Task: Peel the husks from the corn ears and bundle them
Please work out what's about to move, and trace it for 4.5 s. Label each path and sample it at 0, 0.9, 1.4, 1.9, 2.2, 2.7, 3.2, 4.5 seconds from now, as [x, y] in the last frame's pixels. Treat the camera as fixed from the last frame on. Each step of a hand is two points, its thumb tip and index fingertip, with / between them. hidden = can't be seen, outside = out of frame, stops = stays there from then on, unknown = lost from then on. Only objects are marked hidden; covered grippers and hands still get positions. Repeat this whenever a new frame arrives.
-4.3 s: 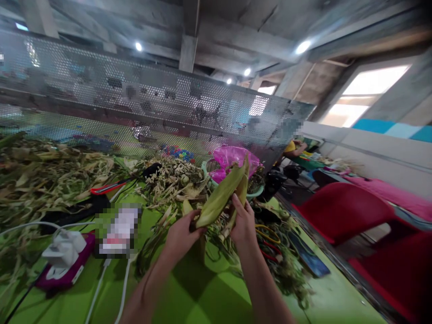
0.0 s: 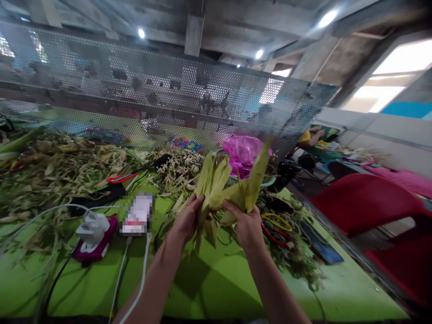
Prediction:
corn ear with green husk: [212, 184] [212, 190] [213, 193] [215, 193] [210, 190] [218, 193] [224, 190] [220, 192]
bunch of loose husk leaves: [252, 187] [242, 212] [257, 254] [278, 221] [255, 230] [275, 208] [240, 187] [265, 204]
right hand: [225, 202]/[228, 195] [219, 219]/[216, 228] [226, 250]/[226, 247] [254, 219]/[246, 219] [231, 237]/[226, 243] [250, 219]/[244, 212] [229, 204]/[231, 206] [238, 209]/[240, 209]

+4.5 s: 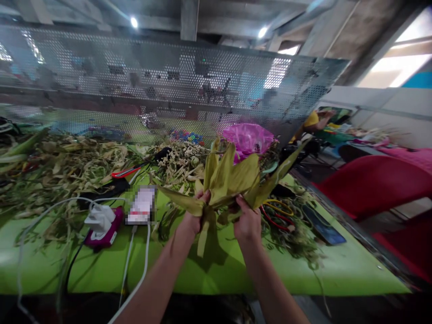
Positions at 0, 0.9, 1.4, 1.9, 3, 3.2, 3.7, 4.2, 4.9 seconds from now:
corn ear with green husk: [219, 180] [208, 185] [207, 179] [209, 163] [209, 180] [208, 182] [208, 182] [195, 180] [204, 180]
bunch of loose husk leaves: [263, 189] [239, 189] [194, 234] hidden [241, 167] [237, 166] [236, 166] [252, 172] [233, 170]
left hand: [211, 191]/[210, 190] [207, 189]/[211, 187] [210, 188]/[210, 190] [207, 162]/[211, 168] [213, 183]/[212, 183] [217, 189]/[214, 185] [218, 189]/[210, 179] [196, 176]/[189, 172] [209, 182]/[207, 179]
right hand: [236, 195]/[239, 195] [214, 208]/[213, 203] [199, 239]/[196, 236] unknown

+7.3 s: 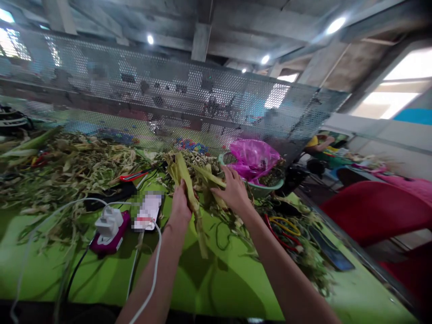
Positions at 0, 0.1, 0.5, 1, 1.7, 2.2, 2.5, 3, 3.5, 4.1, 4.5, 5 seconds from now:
corn ear with green husk: hidden [184, 179] [219, 215] [222, 225] [218, 220] [216, 229] [216, 232] [216, 234] [218, 234] [223, 230] [225, 231] [221, 238]
bunch of loose husk leaves: [211, 178] [216, 186] stops
scissors with red and yellow handles: [281, 229] [281, 229] [281, 229] [281, 229] [305, 233] [279, 236] [276, 234] [277, 235] [273, 242] [275, 243] [277, 250] [281, 249]
right hand: [214, 189]/[221, 167] [211, 204]/[213, 188] [283, 234]/[273, 216] [288, 221]/[280, 204] [297, 234]/[290, 219] [265, 233]/[252, 215] [260, 233]/[247, 210] [257, 233]/[246, 211] [250, 230]/[255, 233] [251, 232]/[250, 226] [257, 239]/[257, 238] [257, 240]/[255, 231]

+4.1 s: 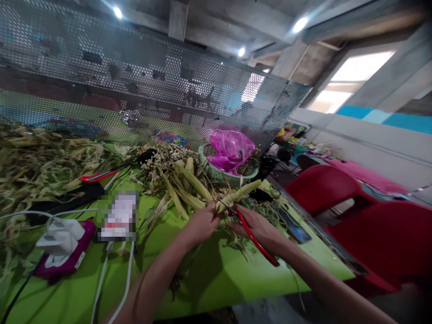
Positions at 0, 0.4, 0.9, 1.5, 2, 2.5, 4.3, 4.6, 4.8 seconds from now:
corn ear with green husk: [203, 225] [205, 226] [201, 234] [193, 229] [212, 221] [219, 217] [203, 241] [250, 193] [239, 165]
scissors with red and yellow handles: [252, 234] [253, 240] [255, 239] [250, 226] [261, 219] stops
left hand: [223, 217]/[222, 212] [226, 218]/[228, 212] [230, 215]/[228, 216] [221, 207]/[216, 202] unknown
right hand: [229, 223]/[229, 216] [236, 228]/[235, 227] [235, 230]/[233, 221] [255, 228]/[250, 205] [235, 209]/[231, 206] [233, 216]/[234, 218] [222, 216]/[214, 211] [233, 199]/[230, 196] [234, 187]/[234, 187]

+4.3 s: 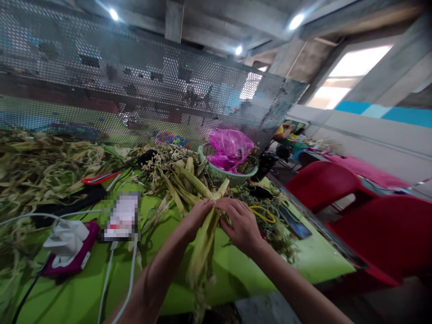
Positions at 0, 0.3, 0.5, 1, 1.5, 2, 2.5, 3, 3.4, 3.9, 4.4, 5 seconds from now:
corn ear with green husk: [205, 238] [249, 191] [239, 164] [232, 165] [214, 158] [215, 167] [218, 167] [222, 176] [208, 175] [188, 196] [232, 178] [200, 163]
right hand: [223, 214]/[215, 209] [233, 197]/[230, 194] [233, 185]/[233, 185] [222, 177]/[222, 179] [217, 176]/[216, 171] [222, 179]/[222, 175] [218, 186]/[219, 177] [209, 189]/[206, 185] [203, 195]/[199, 187] [201, 212]/[190, 202] unknown

